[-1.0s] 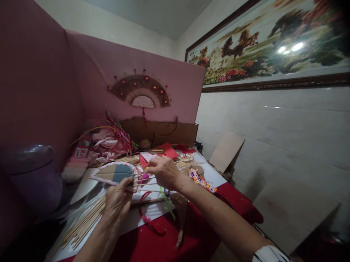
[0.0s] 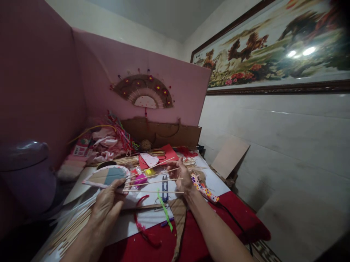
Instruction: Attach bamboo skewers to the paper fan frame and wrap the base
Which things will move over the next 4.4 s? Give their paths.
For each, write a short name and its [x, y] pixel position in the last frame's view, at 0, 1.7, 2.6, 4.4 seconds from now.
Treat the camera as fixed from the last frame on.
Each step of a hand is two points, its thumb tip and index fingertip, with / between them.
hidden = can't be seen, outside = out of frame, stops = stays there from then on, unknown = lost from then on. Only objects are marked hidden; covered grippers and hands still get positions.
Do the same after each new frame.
semicircular cardboard fan frame with bamboo skewers: [109, 177] [110, 177] [111, 174] [121, 181]
left hand: [126, 180]/[122, 176] [127, 179]/[127, 175] [128, 178]/[130, 174] unknown
right hand: [183, 156]/[170, 163] [167, 166]/[163, 165] [168, 167]/[161, 175] [147, 184]/[149, 192]

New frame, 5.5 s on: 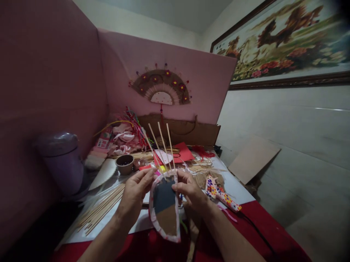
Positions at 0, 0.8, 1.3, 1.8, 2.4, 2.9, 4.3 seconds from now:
left hand: [157, 173]/[159, 170] [163, 181]/[160, 181] [162, 179]/[161, 184] [163, 179]/[163, 179] [165, 181]/[163, 180] [162, 178]/[162, 181] [156, 174]/[158, 176]
right hand: [173, 186]/[168, 180] [168, 189]/[164, 182] [167, 192]/[163, 183] [167, 188]/[162, 181] [162, 186]/[161, 181] stops

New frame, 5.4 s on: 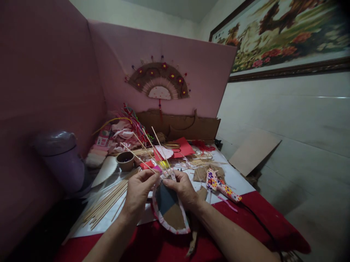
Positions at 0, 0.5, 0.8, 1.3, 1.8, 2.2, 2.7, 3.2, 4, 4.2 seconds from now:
left hand: [161, 174]/[160, 176] [158, 170]/[160, 173] [146, 169]/[148, 177] [153, 168]/[153, 175] [146, 168]/[145, 184] [156, 169]/[155, 167] [157, 169]/[157, 169] [157, 169]/[158, 168] [164, 175]/[163, 179] [164, 175]/[162, 179]
right hand: [165, 182]/[161, 177] [166, 179]/[164, 176] [168, 175]/[167, 174] [168, 175]/[167, 173] [168, 176]/[167, 174] [167, 179]/[164, 175] stops

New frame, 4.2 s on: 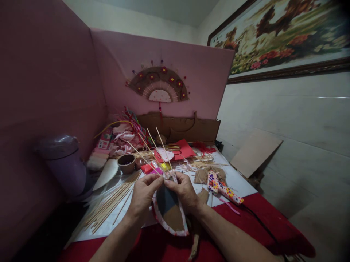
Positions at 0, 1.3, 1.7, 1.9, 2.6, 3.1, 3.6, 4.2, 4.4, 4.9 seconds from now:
semicircular cardboard fan frame with bamboo skewers: [170, 202] [165, 197] [165, 198] [165, 198] [162, 194] [160, 192] [161, 195] [161, 197] [163, 202] [164, 206]
floral-patterned hot glue gun: [221, 187] [221, 187] [221, 187] [221, 187] [221, 187] [220, 184] [219, 176] [231, 166] [217, 178] [195, 185]
left hand: [165, 177]/[163, 182] [164, 176]/[162, 175] [165, 177]/[164, 178] [164, 177]/[164, 178] [164, 178]/[164, 174] [162, 177]/[160, 174] [163, 177]/[161, 176] [164, 179]/[164, 177] [169, 183]/[168, 180] [172, 187]/[172, 185]
right hand: [166, 182]/[163, 178] [169, 174]/[168, 182] [168, 178]/[167, 181] [168, 179]/[166, 180] [174, 169]/[175, 172] [224, 195]/[224, 186] [223, 185]/[224, 178] [228, 175]/[229, 181] [214, 186]/[219, 202] [191, 191]/[187, 202]

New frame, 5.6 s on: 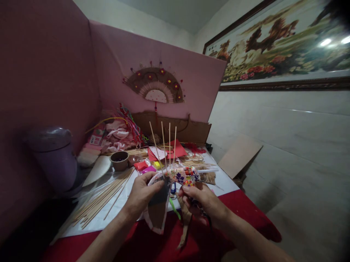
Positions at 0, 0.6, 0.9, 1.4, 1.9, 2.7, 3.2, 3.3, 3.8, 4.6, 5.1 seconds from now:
semicircular cardboard fan frame with bamboo skewers: [157, 200] [158, 200] [157, 200] [157, 200] [158, 200] [158, 199] [158, 192] [160, 194] stops
floral-patterned hot glue gun: [186, 178] [186, 179] [187, 179] [186, 178] [205, 162] [207, 181] stops
left hand: [165, 183]/[166, 180] [166, 182]/[166, 179] [166, 182]/[166, 180] [166, 182]/[166, 180] [165, 181]/[165, 179] [161, 175]/[161, 177] [153, 170]/[156, 170] [154, 171]/[156, 173] [156, 172]/[158, 172] [158, 175]/[158, 177] [159, 174]/[160, 173]
right hand: [183, 185]/[179, 195] [182, 185]/[179, 196] [183, 185]/[180, 196] [184, 185]/[180, 196] [202, 169]/[196, 175] [183, 177]/[178, 181] [160, 175]/[159, 172] [162, 177]/[160, 174] stops

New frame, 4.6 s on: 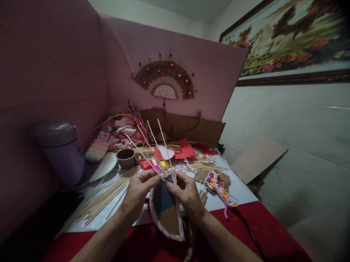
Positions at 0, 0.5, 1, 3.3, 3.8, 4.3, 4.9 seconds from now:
semicircular cardboard fan frame with bamboo skewers: [166, 203] [165, 202] [163, 197] [159, 191] [156, 191] stops
left hand: [162, 177]/[163, 179] [163, 176]/[165, 176] [167, 181]/[167, 179] [160, 175]/[159, 175] [157, 172]/[156, 171] [156, 170]/[156, 173] [154, 170]/[154, 171]
right hand: [168, 183]/[165, 180] [168, 182]/[166, 179] [169, 179]/[167, 178] [181, 150]/[173, 160] [156, 176]/[157, 174] stops

